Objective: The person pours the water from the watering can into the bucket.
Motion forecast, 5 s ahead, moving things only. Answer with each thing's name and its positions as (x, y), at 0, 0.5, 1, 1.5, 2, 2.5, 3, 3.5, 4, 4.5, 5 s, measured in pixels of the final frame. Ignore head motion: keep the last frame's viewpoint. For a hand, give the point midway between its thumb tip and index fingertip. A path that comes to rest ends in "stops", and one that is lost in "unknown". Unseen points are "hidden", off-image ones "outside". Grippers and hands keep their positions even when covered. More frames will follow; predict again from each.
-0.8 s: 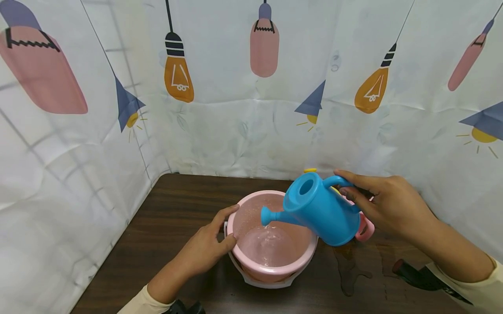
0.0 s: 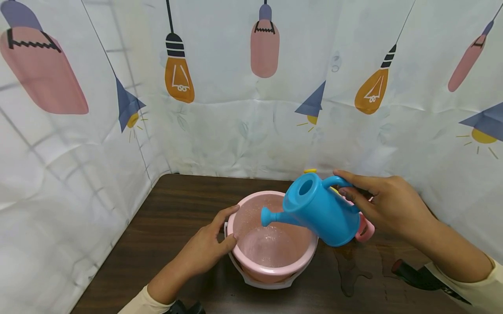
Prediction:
blue watering can: (321, 209) (322, 210) (322, 210) (321, 210) (321, 210) (320, 210) (319, 210) (319, 210) (317, 210) (315, 210) (311, 211)
right hand: (336, 186) (336, 186) (335, 186) (335, 186) (334, 186) (333, 186) (331, 185) (328, 184) (323, 183) (316, 181) (307, 182)

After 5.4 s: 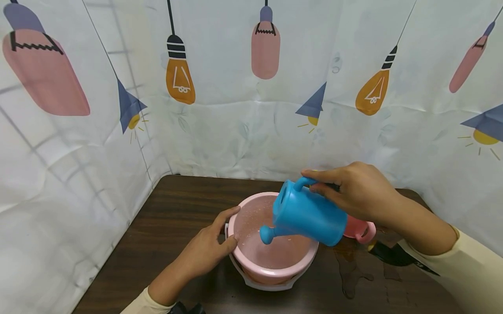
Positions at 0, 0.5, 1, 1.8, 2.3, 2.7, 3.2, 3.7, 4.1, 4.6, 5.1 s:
blue watering can: (310, 214) (306, 215) (304, 218) (302, 221) (308, 216) (319, 215) (331, 216) (338, 220) (345, 223) (367, 210) (391, 196)
right hand: (302, 185) (293, 187) (286, 191) (280, 196) (297, 192) (325, 191) (350, 197) (367, 204) (377, 216) (401, 217) (427, 211)

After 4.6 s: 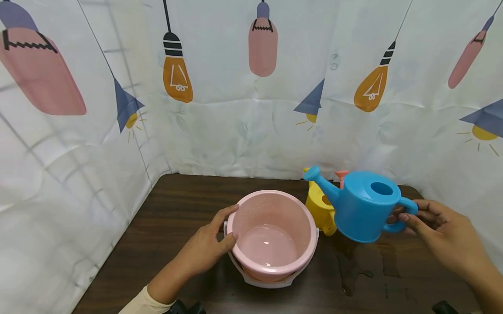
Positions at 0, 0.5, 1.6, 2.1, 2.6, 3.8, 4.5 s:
blue watering can: (365, 207) (390, 193) (414, 189) (406, 197) (400, 201) (393, 211) (390, 213)
right hand: (399, 214) (426, 208) (442, 209) (423, 216) (412, 220) (401, 228) (399, 232)

